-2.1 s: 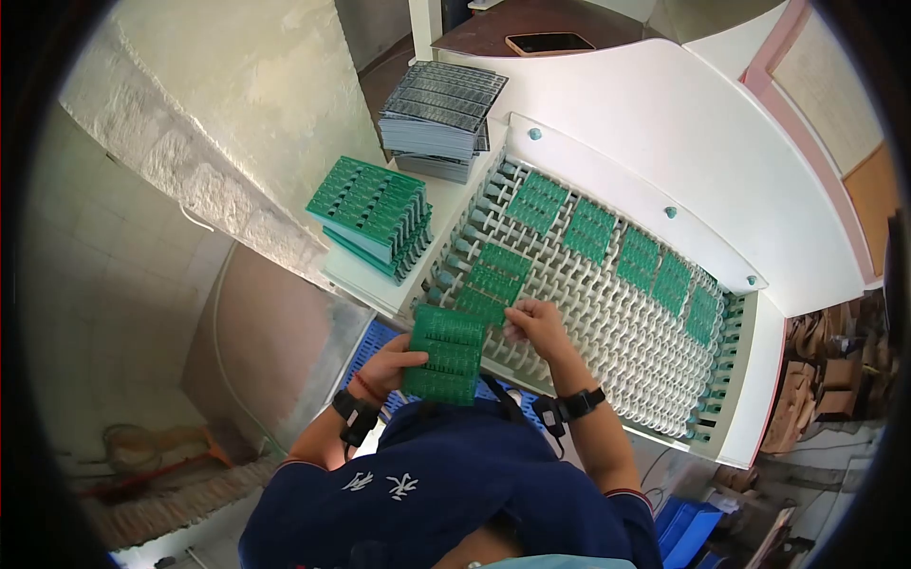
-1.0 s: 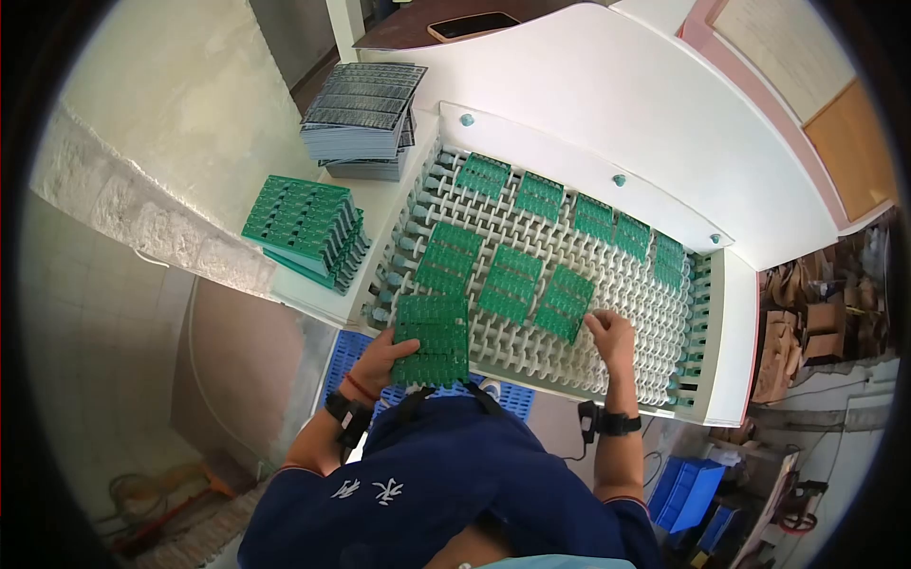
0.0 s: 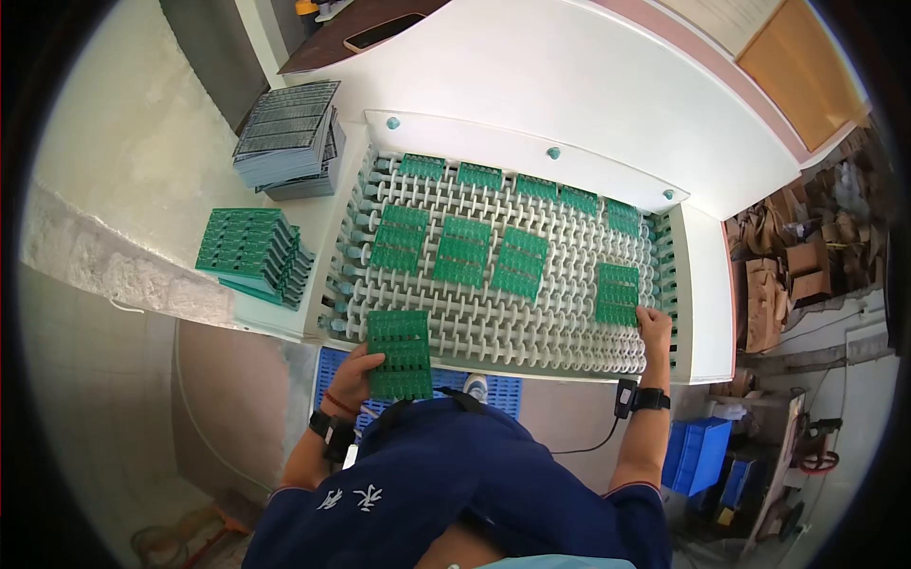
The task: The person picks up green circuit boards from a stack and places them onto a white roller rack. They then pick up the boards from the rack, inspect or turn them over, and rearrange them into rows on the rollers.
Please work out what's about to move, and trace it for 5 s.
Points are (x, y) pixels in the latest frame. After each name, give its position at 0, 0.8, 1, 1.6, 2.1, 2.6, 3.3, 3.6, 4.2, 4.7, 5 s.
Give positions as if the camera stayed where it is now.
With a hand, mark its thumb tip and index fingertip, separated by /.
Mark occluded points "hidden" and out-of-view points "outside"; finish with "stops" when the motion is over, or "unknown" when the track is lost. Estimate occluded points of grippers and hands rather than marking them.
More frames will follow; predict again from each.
bunch of green circuit boards: (399, 354) (390, 362) (400, 354) (355, 369) (344, 374) (402, 341) (391, 350) (392, 352) (389, 360) (395, 349) (366, 359)
green circuit board: (616, 294) (565, 246) stops
green circuit board: hidden (631, 282) (618, 227) stops
green circuit board: hidden hidden hidden (406, 322) (366, 233) stops
green circuit board: hidden hidden hidden hidden (377, 304) (435, 276) stops
green circuit board: hidden hidden hidden hidden hidden (426, 335) (512, 289) (512, 289) (516, 273) (485, 249) (485, 249)
green circuit board: hidden hidden hidden hidden hidden hidden (598, 302) (629, 306) (603, 285) stops
left hand: (382, 356)/(399, 339) (372, 362)/(385, 346) (383, 355)/(394, 339) (336, 371)/(359, 354) (326, 382)/(345, 360) (399, 348)/(411, 332) (385, 353)/(396, 335) (387, 354)/(398, 338) (373, 355)/(394, 345) (384, 356)/(397, 339) (347, 367)/(370, 346)
right hand: (638, 307)/(635, 314) (643, 299)/(649, 300) (545, 314)/(548, 308) (475, 322)/(480, 334) (441, 309)/(448, 320) (455, 346)/(457, 348) (621, 313)/(620, 319) (645, 320)/(652, 318) (523, 305)/(526, 291) (433, 367)/(437, 366) (489, 329)/(488, 334)

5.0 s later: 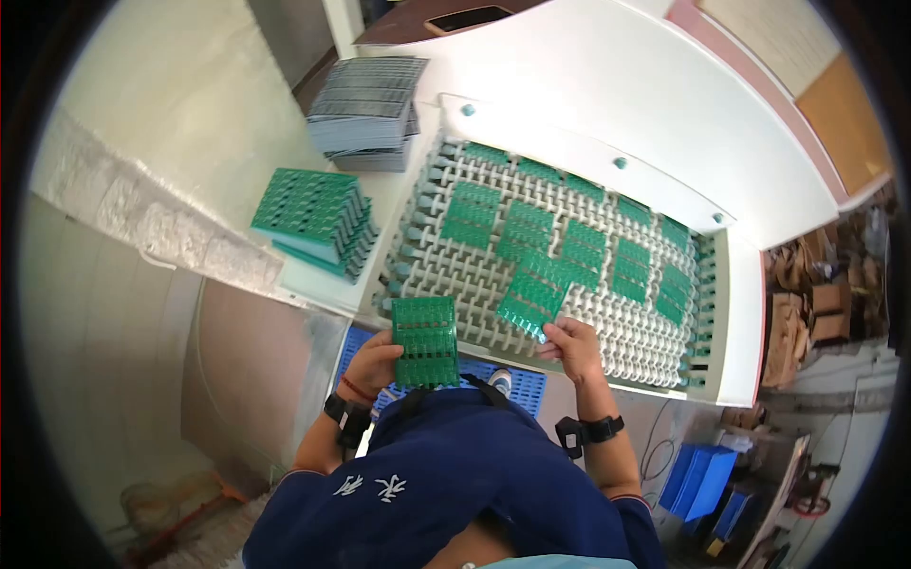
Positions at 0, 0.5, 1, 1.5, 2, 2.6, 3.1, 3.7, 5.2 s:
bunch of green circuit boards: (424, 341) (407, 344) (419, 331) (463, 331) (464, 344) (477, 336) (468, 338) (422, 353) hidden
green circuit board: (534, 294) (451, 272) stops
green circuit board: hidden hidden (512, 302) (543, 283) stops
green circuit board: hidden hidden hidden (482, 334) (628, 314) (649, 229) stops
green circuit board: hidden hidden hidden hidden hidden hidden (598, 310) (675, 234) (675, 234)
green circuit board: hidden hidden hidden hidden hidden hidden hidden (628, 305) (619, 325)
left hand: (404, 347)/(429, 329) (394, 352)/(408, 335) (414, 335)/(425, 320) (458, 336)/(470, 320) (449, 340)/(469, 332) (463, 335)/(477, 325) (463, 334)/(478, 323) (396, 362)/(421, 344) (449, 322)/(456, 294)
right hand: (546, 326)/(543, 331) (465, 325)/(467, 333) (541, 317)/(542, 326) (515, 352)/(515, 349) (641, 338)/(648, 337) (564, 348)/(558, 353) (623, 333)/(618, 335) (640, 337)/(637, 339) (638, 339)/(636, 343)

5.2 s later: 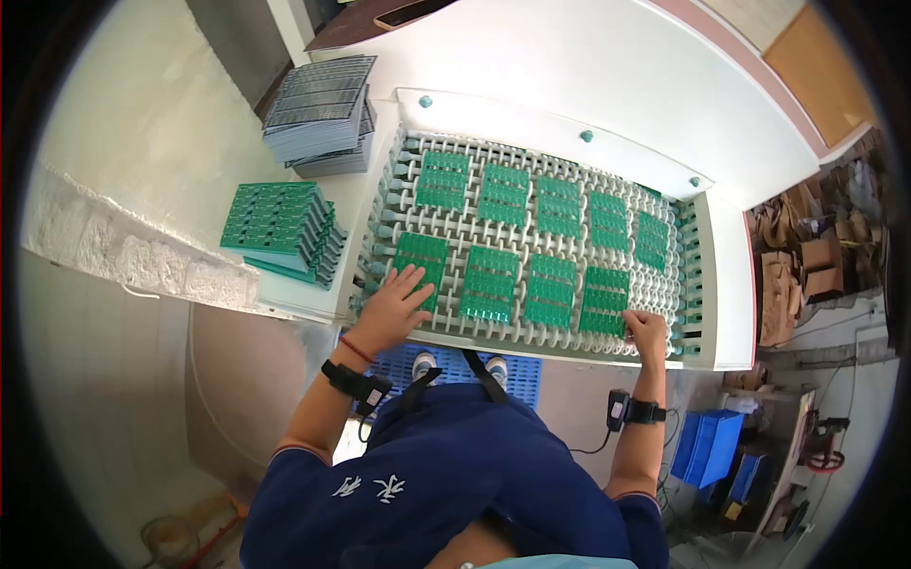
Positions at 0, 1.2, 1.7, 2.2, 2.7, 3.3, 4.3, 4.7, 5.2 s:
bunch of green circuit boards: hidden (243, 236) (251, 229) (454, 284) (493, 305) (451, 338) (386, 364) (389, 356) (438, 322)
green circuit board: (419, 270) (431, 217) stops
green circuit board: (604, 300) hidden hidden (608, 230) stops
green circuit board: hidden hidden hidden hidden hidden (652, 253) (642, 225) stops
green circuit board: hidden hidden hidden hidden hidden hidden (464, 280) (426, 200) (426, 200)
green circuit board: hidden hidden hidden hidden hidden hidden hidden (424, 281) (487, 255)
left hand: (427, 316)/(431, 287) (363, 391)/(373, 374) (366, 372)/(375, 351) (457, 314)/(461, 274) (482, 309)/(488, 286) (430, 340)/(437, 317) (365, 370)/(385, 341) (372, 359)/(385, 336) (430, 324)/(440, 306)
right hand: (624, 313)/(623, 316) (298, 291)/(295, 165) (297, 256)/(294, 158) (458, 339)/(502, 268) (524, 324)/(525, 324) (663, 273)/(673, 270) (489, 296)/(494, 305) (472, 288)/(475, 297) (497, 327)/(498, 333)

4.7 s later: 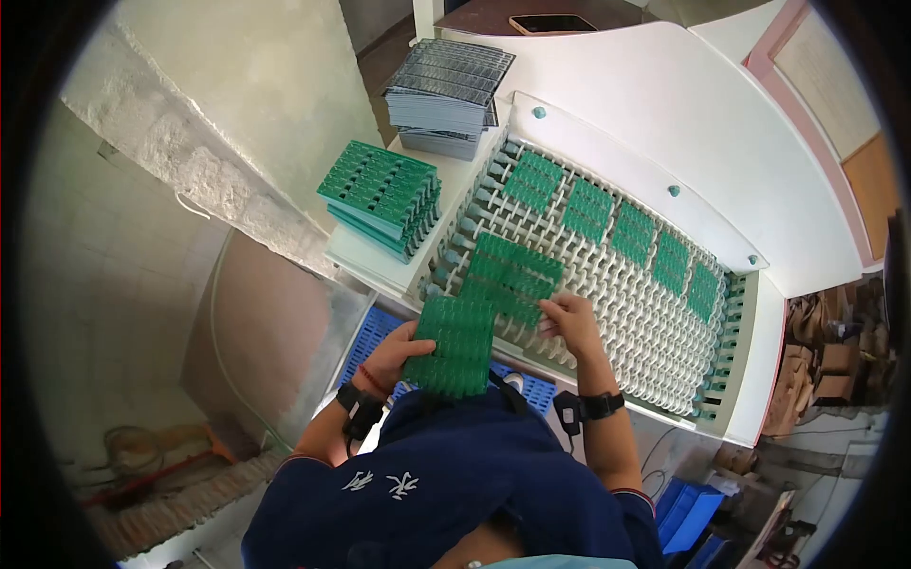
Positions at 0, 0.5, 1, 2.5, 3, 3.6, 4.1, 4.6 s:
bunch of green circuit boards: (451, 346) (506, 326) (496, 333) (517, 333) (505, 342) (447, 353) (456, 335) (456, 331)
green circuit board: (528, 286) (576, 226) stops
green circuit board: hidden (540, 326) (629, 256) stops
green circuit board: hidden hidden (652, 334) (670, 292) stops
green circuit board: hidden hidden hidden (709, 338) (702, 321) stops
green circuit board: hidden hidden hidden hidden hidden (528, 309) (527, 208) (527, 208)
green circuit board: hidden hidden hidden hidden hidden hidden (470, 335) (585, 236)
left hand: (434, 344)/(449, 326) (499, 326)/(509, 312) (482, 329)/(493, 316) (499, 319)/(515, 313) (489, 334)/(500, 325) (427, 351)/(453, 332) (448, 336)/(461, 319) (453, 329)/(465, 314)
right hand: (543, 303)/(542, 312) (558, 346)/(555, 352) (665, 352)/(660, 363) (709, 361)/(705, 363) (597, 352)/(596, 352) (544, 329)/(544, 338) (501, 339)/(499, 348) (595, 321)/(592, 334)

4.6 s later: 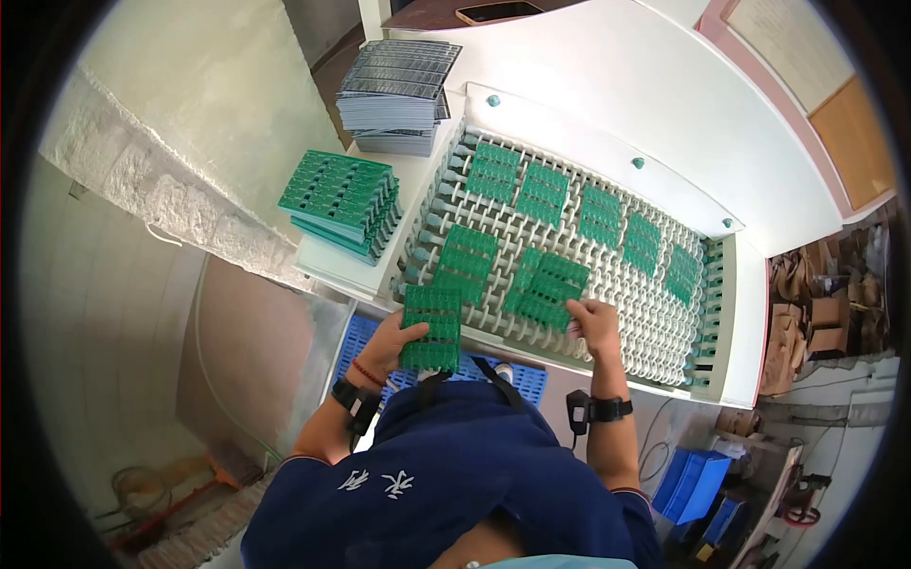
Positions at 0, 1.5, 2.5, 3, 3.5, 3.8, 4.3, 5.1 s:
bunch of green circuit boards: (431, 327) (489, 321) (479, 331) (472, 335) (424, 348) (411, 355) (421, 347) (472, 329)
green circuit board: (554, 290) (608, 209) stops
green circuit board: hidden hidden hidden hidden (535, 309) (460, 302) (470, 292) (500, 223)
left hand: (428, 326)/(438, 309) (472, 321)/(484, 307) (471, 333)/(480, 313) (458, 336)/(467, 319) (403, 347)/(427, 327) (391, 357)/(415, 333) (402, 348)/(423, 329) (469, 334)/(480, 317)
right hand: (571, 301)/(570, 314) (531, 341)/(528, 341) (521, 350)/(522, 353) (500, 356)/(507, 366) (552, 333)/(550, 344) (491, 321)/(494, 332) (499, 311)/(497, 319) (517, 342)/(515, 346)

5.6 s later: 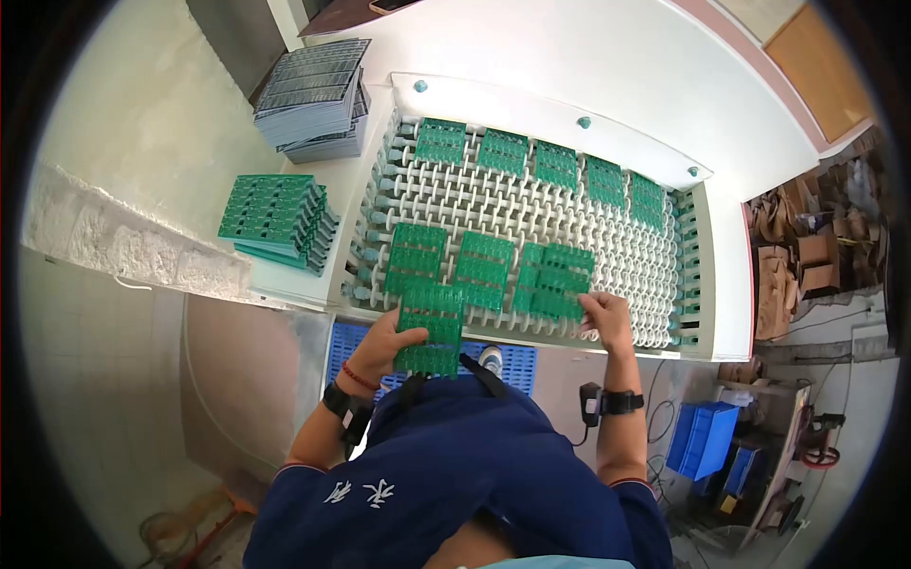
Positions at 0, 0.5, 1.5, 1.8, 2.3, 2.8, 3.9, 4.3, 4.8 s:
bunch of green circuit boards: hidden hidden hidden hidden hidden hidden (254, 223) (259, 219) (298, 228)
green circuit board: (564, 282) (603, 263) (603, 263) (603, 263) (603, 263) (603, 263) hidden hidden hidden
green circuit board: hidden hidden hidden hidden (417, 292) hidden (332, 319) (332, 319) hidden
green circuit board: hidden hidden hidden hidden (523, 303) (540, 290) hidden hidden hidden
left hand: (426, 331)/(437, 311) (416, 342)/(436, 322) (410, 333)/(427, 316) (428, 334)/(443, 316) (426, 322)/(422, 274) unknown
right hand: (583, 296)/(581, 307) (586, 312)/(594, 312) (641, 300)/(645, 301) (482, 338)/(483, 340) (545, 317)/(544, 323) (517, 336)/(518, 310) (288, 266)/(270, 173) (285, 256)/(276, 166) (338, 284)/(346, 180)

